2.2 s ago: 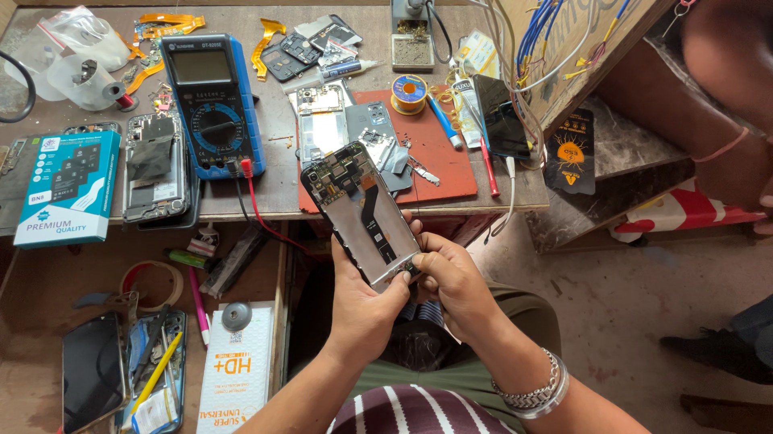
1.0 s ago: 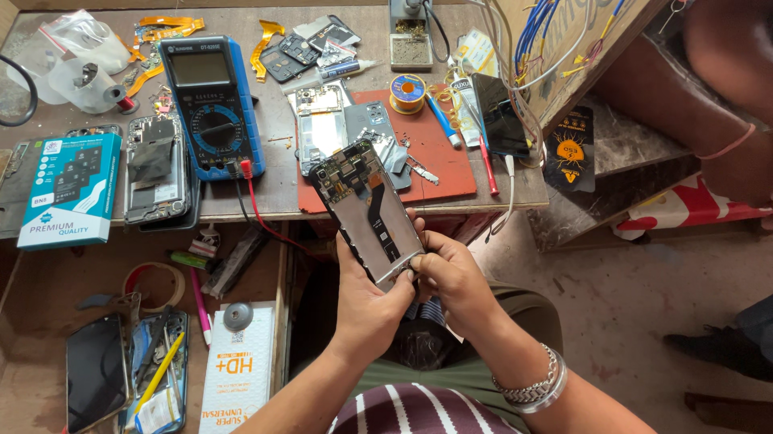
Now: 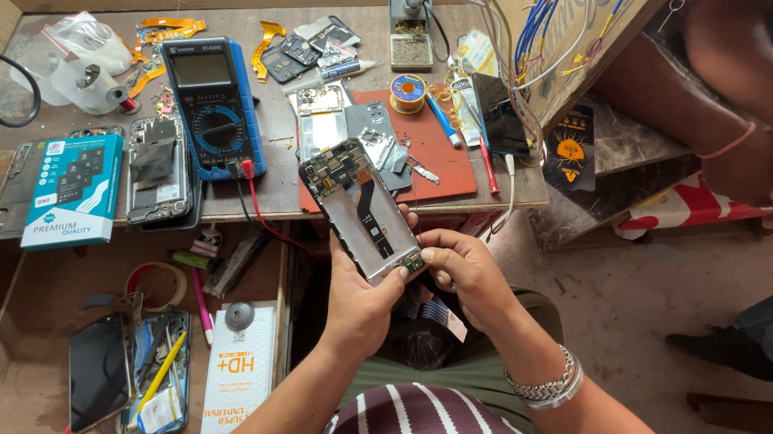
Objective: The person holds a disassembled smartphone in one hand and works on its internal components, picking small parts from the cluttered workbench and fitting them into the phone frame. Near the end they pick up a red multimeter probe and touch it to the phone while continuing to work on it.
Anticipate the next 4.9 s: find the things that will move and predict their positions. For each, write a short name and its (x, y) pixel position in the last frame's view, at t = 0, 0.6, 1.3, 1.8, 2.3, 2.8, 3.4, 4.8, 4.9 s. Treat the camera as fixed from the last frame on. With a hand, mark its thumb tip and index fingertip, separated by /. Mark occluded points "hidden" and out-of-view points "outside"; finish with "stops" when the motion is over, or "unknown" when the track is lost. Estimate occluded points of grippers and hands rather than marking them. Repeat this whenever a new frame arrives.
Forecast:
black plastic phone speaker cover: hidden (459, 256) (456, 249) (467, 252) (477, 256) (488, 259) (446, 270) (406, 276) (407, 276)
left hand: (404, 274)/(365, 205) (404, 274)/(368, 203) (408, 276)/(372, 212) (409, 277)/(373, 212) (406, 276)/(372, 212) (409, 272)/(368, 202) (407, 274)/(369, 201) (367, 257)/(378, 198) (379, 281)/(377, 198)
right hand: (427, 252)/(412, 248) (427, 255)/(418, 240) (429, 257)/(424, 249) (430, 253)/(433, 248) (427, 254)/(433, 248) (490, 241)/(469, 224) (475, 251)/(472, 228) (431, 264)/(435, 245) (431, 265)/(434, 246)

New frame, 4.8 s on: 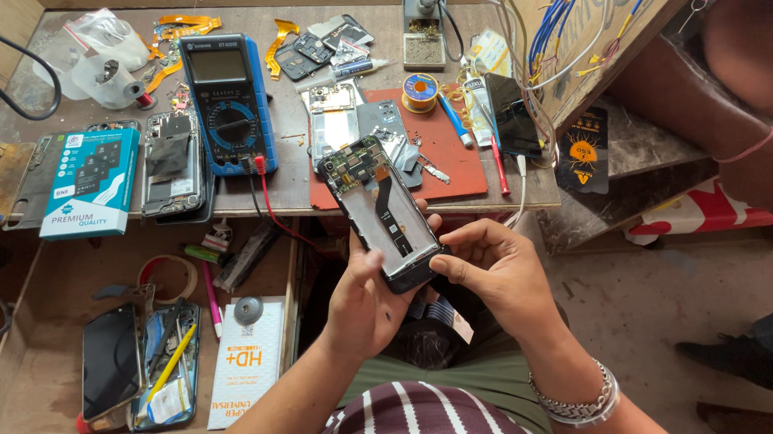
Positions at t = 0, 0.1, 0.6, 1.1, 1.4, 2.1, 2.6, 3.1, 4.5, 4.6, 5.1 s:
disassembled smartphone frame: (379, 212) (380, 212) (381, 213) (381, 213) (378, 212) (376, 210) (386, 203) (387, 222) (322, 201) (316, 191) (310, 204)
black plastic phone speaker cover: (414, 275) (415, 275) (416, 276) (417, 274) (415, 271) (414, 269) (420, 264) (421, 279) (360, 248) (356, 237) (348, 248)
left hand: (377, 254)/(388, 196) (388, 278)/(387, 196) (391, 297)/(385, 197) (397, 295)/(386, 196) (402, 294)/(388, 198) (397, 287)/(395, 200) (413, 272)/(399, 198) (413, 294)/(397, 218) (346, 256)/(353, 192) (341, 247)/(349, 186) (335, 257)/(342, 202)
right hand: (439, 263)/(443, 244) (439, 264)/(443, 245) (439, 266)/(440, 246) (435, 264)/(439, 247) (432, 263)/(439, 244) (434, 256)/(427, 253) (438, 255)/(432, 255) (434, 271)/(428, 265) (461, 263)/(451, 252) (471, 250)/(461, 238) (497, 184)/(495, 172)

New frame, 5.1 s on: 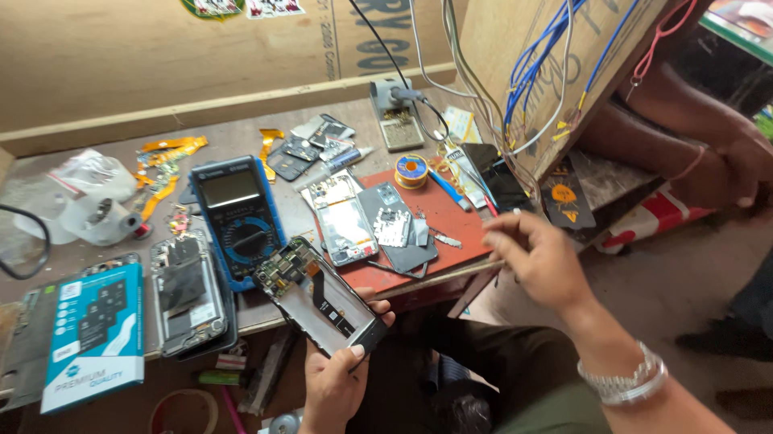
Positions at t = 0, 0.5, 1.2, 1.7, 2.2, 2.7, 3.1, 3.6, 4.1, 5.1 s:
disassembled smartphone frame: (320, 300) (325, 299) (327, 301) (324, 300) (322, 304) (338, 308) (341, 311) (342, 313) (342, 313) (321, 269)
black plastic phone speaker cover: (368, 338) (371, 338) (374, 337) (371, 337) (368, 339) (384, 345) (388, 346) (388, 348) (388, 348) (376, 300)
red precision screwdriver: (489, 204) (492, 208) (497, 209) (482, 212) (413, 183) (342, 132) (327, 128) (327, 131) (329, 129) (447, 231)
left hand: (358, 351)/(351, 290) (362, 350)/(354, 290) (362, 352)/(359, 293) (358, 348)/(354, 290) (356, 351)/(349, 290) (372, 355)/(365, 298) (375, 360)/(368, 298) (375, 361)/(370, 299) (375, 362)/(367, 300) (361, 318)/(345, 248)
right hand: (494, 240)/(488, 229) (500, 231)/(508, 224) (507, 200)/(505, 183) (477, 214)/(486, 176) (415, 193)/(420, 147) (343, 138)/(349, 108) (328, 134)/(330, 107) (328, 133)/(331, 106) (330, 132)/(333, 105) (451, 226)/(471, 178)

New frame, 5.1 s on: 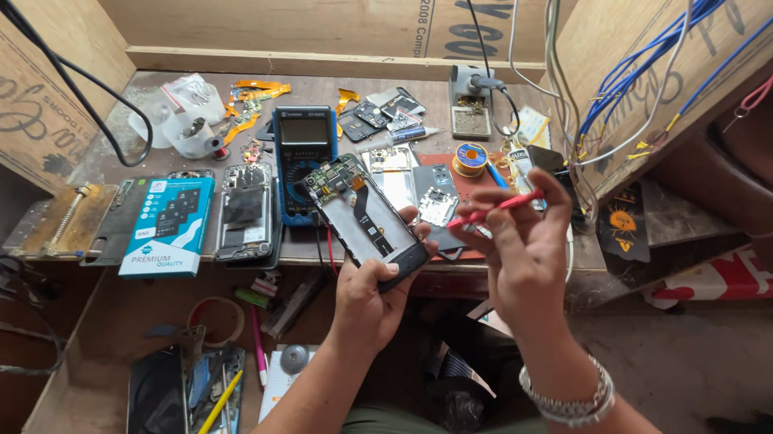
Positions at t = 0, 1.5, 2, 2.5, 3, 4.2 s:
disassembled smartphone frame: (365, 221) (378, 221) (376, 221) (376, 221) (380, 225) (385, 235)
black plastic phone speaker cover: (407, 263) (420, 265) (416, 268) (418, 265) (421, 268) (423, 278)
red precision screwdriver: (493, 210) (485, 241) (460, 252) (445, 254) (463, 244) (455, 263)
left hand: (389, 274)/(391, 209) (407, 277)/(409, 214) (406, 276)/(411, 216) (409, 271)/(414, 214) (407, 275)/(402, 218) (411, 281)/(405, 222)
right hand: (496, 211)/(529, 171) (484, 248)/(519, 199) (454, 264)/(470, 219) (459, 248)/(464, 220) (460, 252)/(479, 216) (469, 252)/(476, 226)

